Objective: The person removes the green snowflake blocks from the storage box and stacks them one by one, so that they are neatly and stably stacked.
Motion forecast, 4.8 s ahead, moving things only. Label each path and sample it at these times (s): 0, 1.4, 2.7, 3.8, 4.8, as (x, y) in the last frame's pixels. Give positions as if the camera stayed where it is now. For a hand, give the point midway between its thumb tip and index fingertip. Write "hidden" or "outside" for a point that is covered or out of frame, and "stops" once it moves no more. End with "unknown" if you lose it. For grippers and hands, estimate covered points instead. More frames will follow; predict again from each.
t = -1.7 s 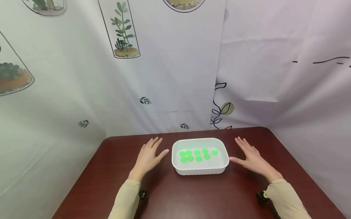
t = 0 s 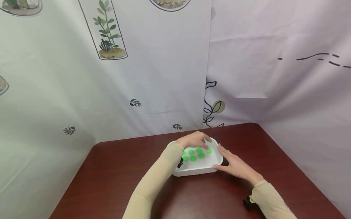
green snowflake block: (209, 151) (211, 154) (206, 147) (163, 138) (152, 152)
left hand: (209, 147) (210, 156) (204, 147) (160, 137) (148, 151)

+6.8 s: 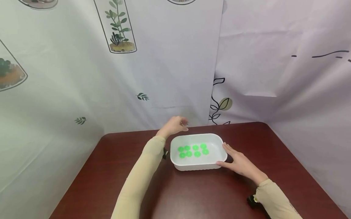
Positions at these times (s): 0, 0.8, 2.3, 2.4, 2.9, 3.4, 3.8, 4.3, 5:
green snowflake block: (203, 146) (203, 146) (204, 147) (204, 147) (207, 147) (207, 149) (208, 151) (210, 151) (203, 140)
green snowflake block: (206, 151) (206, 151) (206, 151) (206, 151) (206, 151) (207, 155) (208, 157) stops
left hand: (187, 127) (206, 142) (204, 150) (204, 150) (206, 149) (206, 152) (206, 154) (208, 155) (201, 139)

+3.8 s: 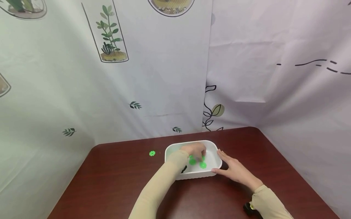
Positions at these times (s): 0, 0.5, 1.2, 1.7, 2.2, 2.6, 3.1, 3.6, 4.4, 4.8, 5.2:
green snowflake block: (203, 158) (205, 158) (198, 147) (178, 136) (159, 138) (152, 146) (152, 151) stops
left hand: (201, 161) (203, 162) (196, 146) (175, 135) (155, 136) (148, 144) (147, 150) (147, 152) (148, 153) (148, 149) (160, 139)

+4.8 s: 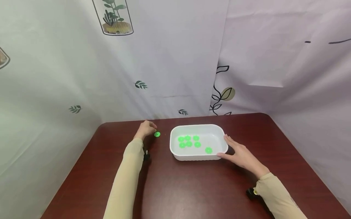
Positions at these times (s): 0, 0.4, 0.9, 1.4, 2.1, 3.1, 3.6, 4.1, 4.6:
green snowflake block: (208, 150) (208, 150) (208, 150) (208, 150) (208, 150) (210, 150) (211, 141) (198, 123) (170, 117)
left hand: (153, 130) (165, 121) (197, 122) (209, 137) (212, 151) (208, 152) (211, 140) (196, 122) (166, 115)

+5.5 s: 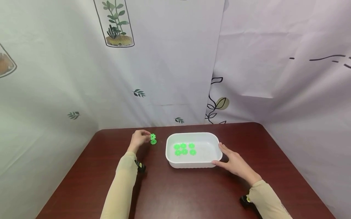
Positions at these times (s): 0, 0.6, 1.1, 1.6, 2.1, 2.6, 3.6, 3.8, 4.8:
left hand: (147, 136) (147, 140) (147, 141) (149, 141) (149, 142) (150, 143) (178, 139) (183, 141) (191, 154)

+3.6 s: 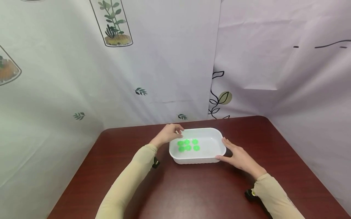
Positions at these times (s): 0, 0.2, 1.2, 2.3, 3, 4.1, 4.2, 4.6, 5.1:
green snowflake block: (196, 148) (196, 148) (196, 148) (198, 152) (199, 153) (201, 147) (202, 145) (200, 138) (182, 128)
left hand: (181, 135) (186, 137) (194, 150) (197, 154) (197, 155) (199, 147) (198, 145) (197, 138) (178, 127)

